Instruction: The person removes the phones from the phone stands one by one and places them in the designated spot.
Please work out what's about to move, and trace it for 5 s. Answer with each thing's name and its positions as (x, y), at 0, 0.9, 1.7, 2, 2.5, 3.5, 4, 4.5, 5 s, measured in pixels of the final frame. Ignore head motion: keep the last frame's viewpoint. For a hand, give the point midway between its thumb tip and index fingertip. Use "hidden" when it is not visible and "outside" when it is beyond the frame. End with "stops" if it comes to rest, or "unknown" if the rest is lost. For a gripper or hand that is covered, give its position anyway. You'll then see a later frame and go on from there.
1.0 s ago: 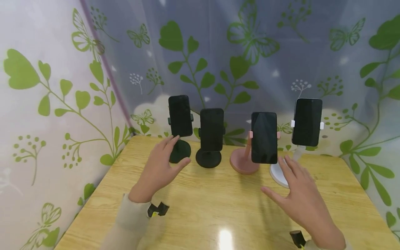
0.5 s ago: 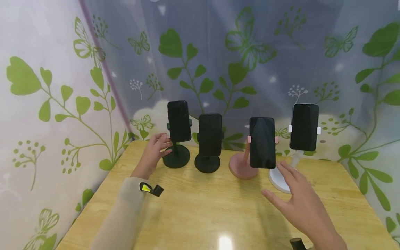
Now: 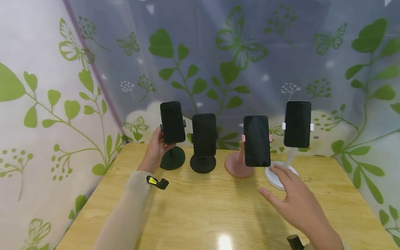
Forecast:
dark green phone stand: (172, 152) (174, 152) (138, 182) (135, 200) (191, 221) (228, 222) (225, 219) (219, 212) (217, 211)
black smartphone: (173, 122) (172, 124) (134, 144) (133, 155) (198, 176) (244, 188) stops
left hand: (167, 129) (170, 129) (133, 151) (132, 160) (191, 175) (233, 186) (234, 190) (224, 185) (226, 187)
right hand: (260, 174) (259, 177) (262, 176) (262, 177) (265, 177) (258, 184) (264, 193) (263, 191) (252, 192)

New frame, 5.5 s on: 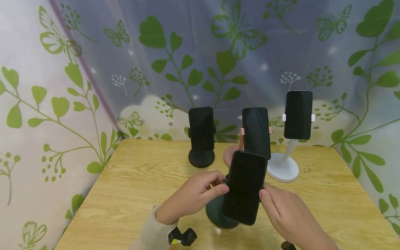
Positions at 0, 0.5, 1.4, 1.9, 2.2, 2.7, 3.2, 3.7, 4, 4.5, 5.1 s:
right hand: (250, 184) (251, 184) (257, 188) (258, 188) (257, 188) (256, 187) (255, 178) (255, 164) (240, 158) (225, 154) (229, 163)

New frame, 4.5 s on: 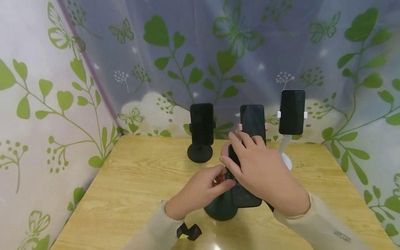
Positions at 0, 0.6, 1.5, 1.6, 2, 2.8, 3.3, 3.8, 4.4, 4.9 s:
right hand: (225, 146) (229, 155) (228, 154) (228, 154) (229, 155) (229, 151) (229, 152) (230, 157) stops

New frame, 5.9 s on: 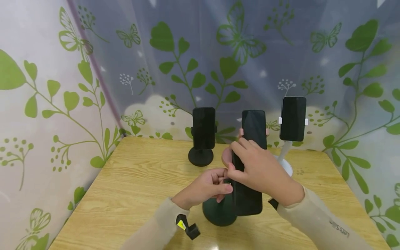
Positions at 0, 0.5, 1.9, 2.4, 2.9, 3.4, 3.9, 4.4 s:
black smartphone: (247, 182) (248, 183) (248, 185) (248, 189) (279, 206) (285, 213) stops
right hand: (230, 159) (231, 158) (229, 162) (236, 162) (279, 187) (281, 190) (277, 191) (273, 190)

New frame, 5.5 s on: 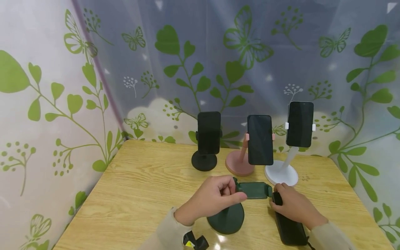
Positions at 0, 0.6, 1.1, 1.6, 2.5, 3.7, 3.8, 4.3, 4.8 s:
dark green phone stand: hidden (227, 212) (227, 211) (228, 211) (230, 210) (232, 207) (232, 207) (213, 201) (172, 181)
black smartphone: (289, 219) (288, 219) (287, 219) (287, 219) (280, 217) stops
right hand: (267, 195) (264, 196) (264, 197) (266, 194) (273, 171) (273, 172) (273, 172) (272, 173) (269, 175)

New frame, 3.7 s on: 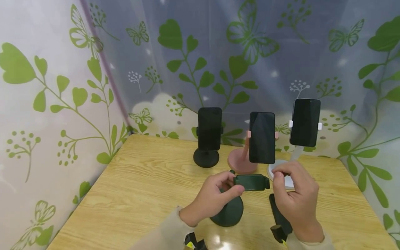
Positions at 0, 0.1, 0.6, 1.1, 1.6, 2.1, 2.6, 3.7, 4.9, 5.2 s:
dark green phone stand: (229, 204) (229, 204) (211, 197) (172, 176) (160, 155) (162, 147) (166, 145) stops
black phone stand: (206, 154) (206, 154) (206, 154) (206, 154) (206, 154) (206, 154) (206, 154) (206, 154) (206, 160) (203, 164)
black smartphone: (209, 128) (209, 128) (209, 128) (209, 128) (209, 128) (209, 128) (209, 128) (209, 128) (208, 133) (206, 138)
left hand: (241, 183) (240, 183) (215, 175) (176, 153) (160, 133) (160, 126) (163, 123) (200, 146) (195, 137) (196, 143)
right hand: (272, 170) (272, 170) (272, 171) (268, 173) (264, 174) (258, 173) (255, 173) (260, 169) (255, 173) (254, 174)

